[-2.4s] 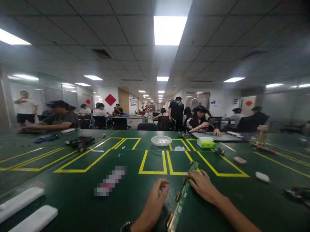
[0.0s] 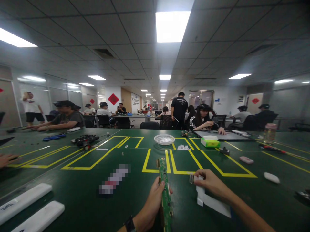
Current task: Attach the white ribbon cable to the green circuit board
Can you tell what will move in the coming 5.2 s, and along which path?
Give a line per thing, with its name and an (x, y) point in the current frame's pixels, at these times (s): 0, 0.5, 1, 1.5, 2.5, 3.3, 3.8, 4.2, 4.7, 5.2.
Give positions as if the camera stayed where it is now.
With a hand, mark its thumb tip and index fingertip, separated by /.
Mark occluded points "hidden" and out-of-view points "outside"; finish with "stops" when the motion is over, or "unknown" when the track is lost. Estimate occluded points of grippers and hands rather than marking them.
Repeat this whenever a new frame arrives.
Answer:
long green circuit board: (165, 193) (165, 197) (166, 197) (174, 194) (187, 191) (182, 185) (178, 188) (178, 191) (177, 189) (183, 183)
white ribbon cable: (211, 201) (188, 222) (188, 222) (191, 223) (212, 193) (213, 192) stops
right hand: (195, 181)/(194, 180) (175, 196)/(179, 205) (174, 194)/(179, 204) (175, 200)/(177, 209) (202, 175)/(204, 175) (197, 178)/(191, 170) (187, 188)/(180, 181) (179, 196)/(178, 187) (179, 198)/(178, 193) (189, 191)/(185, 181)

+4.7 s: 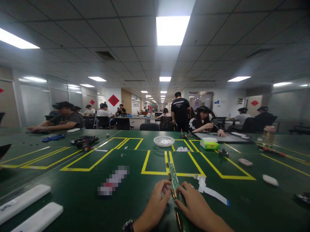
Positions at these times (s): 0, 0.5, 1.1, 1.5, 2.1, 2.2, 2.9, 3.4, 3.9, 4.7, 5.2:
long green circuit board: (175, 191) (182, 185) (169, 191) (163, 192) (160, 193) (160, 194) (161, 193) (161, 194) (162, 195) (165, 197) (166, 196)
white ribbon cable: (212, 192) (212, 192) (212, 192) (212, 192) (212, 192) (199, 188) (190, 196) (177, 215) (183, 218) (176, 217) (178, 215)
left hand: (170, 190)/(172, 185) (169, 191)/(172, 185) (167, 186)/(166, 177) (167, 188)/(161, 175) (165, 185)/(162, 175) (166, 183)/(165, 176) (166, 180)/(165, 182) (166, 181)/(164, 183) (168, 183)/(165, 184) (171, 187)/(168, 187) (170, 187)/(169, 187)
right hand: (178, 200)/(177, 195) (187, 193)/(184, 183) (180, 203)/(176, 202) (174, 212)/(167, 205) (202, 180)/(202, 179) (201, 180)/(201, 179) (192, 182)/(193, 183) (174, 200)/(174, 198) (174, 197)/(173, 202) (171, 196)/(174, 205) (173, 195)/(176, 202)

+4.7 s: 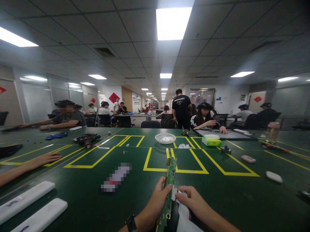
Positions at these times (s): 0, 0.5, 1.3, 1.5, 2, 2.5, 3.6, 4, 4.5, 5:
white ribbon cable: (185, 218) (186, 217) (186, 217) (185, 217) (186, 217) (186, 217) (189, 219) stops
left hand: (174, 184)/(171, 184) (173, 184)/(171, 184) (175, 185)/(172, 185) (174, 184)/(171, 184) (174, 184)/(171, 184) (174, 184)/(171, 184) (175, 187)/(176, 184) (176, 189)/(179, 182) (176, 189)/(177, 182) (174, 187)/(178, 185)

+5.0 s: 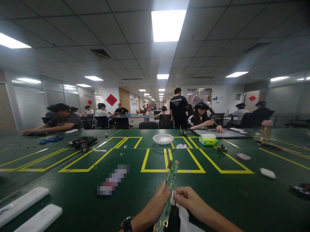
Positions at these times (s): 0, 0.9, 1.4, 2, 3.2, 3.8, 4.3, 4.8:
long green circuit board: (169, 195) (186, 185) (191, 183) (190, 179) (189, 173) (185, 190) (185, 189) (179, 188)
white ribbon cable: (185, 219) (216, 194) hidden hidden hidden (219, 188) stops
left hand: (171, 187)/(174, 185) (168, 183)/(168, 177) (167, 182)/(168, 177) (171, 186)/(173, 183) (172, 189)/(174, 184) (171, 188)/(173, 184) (172, 190)/(174, 185) (173, 195)/(175, 186)
right hand: (174, 197)/(177, 205) (202, 170)/(205, 176) (202, 173)/(203, 174) (202, 174)/(197, 170) (203, 176)/(196, 172) (184, 190)/(183, 184) (184, 193)/(182, 182) (186, 195)/(178, 187)

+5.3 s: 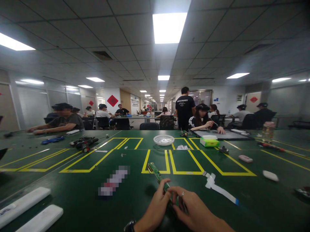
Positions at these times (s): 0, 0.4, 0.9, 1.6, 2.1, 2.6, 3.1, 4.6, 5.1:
long green circuit board: (169, 189) (166, 193) (164, 194) (165, 195) (166, 196) stops
white ribbon cable: (220, 190) (220, 190) (220, 190) (188, 211) (182, 220) (184, 222) (181, 221) (181, 222) (185, 223)
left hand: (171, 189)/(171, 181) (169, 185)/(161, 172) (168, 181)/(167, 179) (168, 183)/(167, 180) (168, 183)/(169, 180) (169, 184)/(170, 181) (167, 183)/(168, 180) (170, 186)/(169, 180) (170, 186)/(169, 181)
right hand: (177, 205)/(168, 191) (200, 174)/(199, 164) (200, 179)/(198, 176) (180, 184)/(180, 191) (174, 193)/(175, 205) (173, 196)/(176, 208) (173, 196)/(173, 204) stops

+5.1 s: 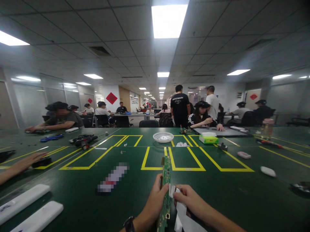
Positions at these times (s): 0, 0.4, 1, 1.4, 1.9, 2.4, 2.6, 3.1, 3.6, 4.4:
long green circuit board: (166, 193) (165, 193) (166, 192) (166, 193) (165, 193) (166, 194) (167, 194) (167, 193) (182, 186) (185, 183)
white ribbon cable: (184, 218) (185, 218) (185, 218) (186, 218) (185, 219) (187, 220) (189, 221) (188, 218) (207, 191) (201, 185)
left hand: (169, 182)/(168, 177) (169, 182)/(167, 176) (170, 184)/(169, 176) (169, 183)/(169, 177) (169, 182)/(168, 176) (171, 185)/(172, 180) (173, 188)/(173, 179) (170, 182)/(173, 180) (166, 180)/(167, 175) (172, 190)/(174, 185)
right hand: (171, 193)/(172, 201) (172, 192)/(173, 198) (172, 193)/(175, 200) (172, 192)/(174, 200) (172, 192)/(174, 201) (172, 194)/(175, 203) (173, 195)/(173, 204) (174, 192)/(176, 201) (196, 171)/(198, 174) (196, 173)/(193, 168)

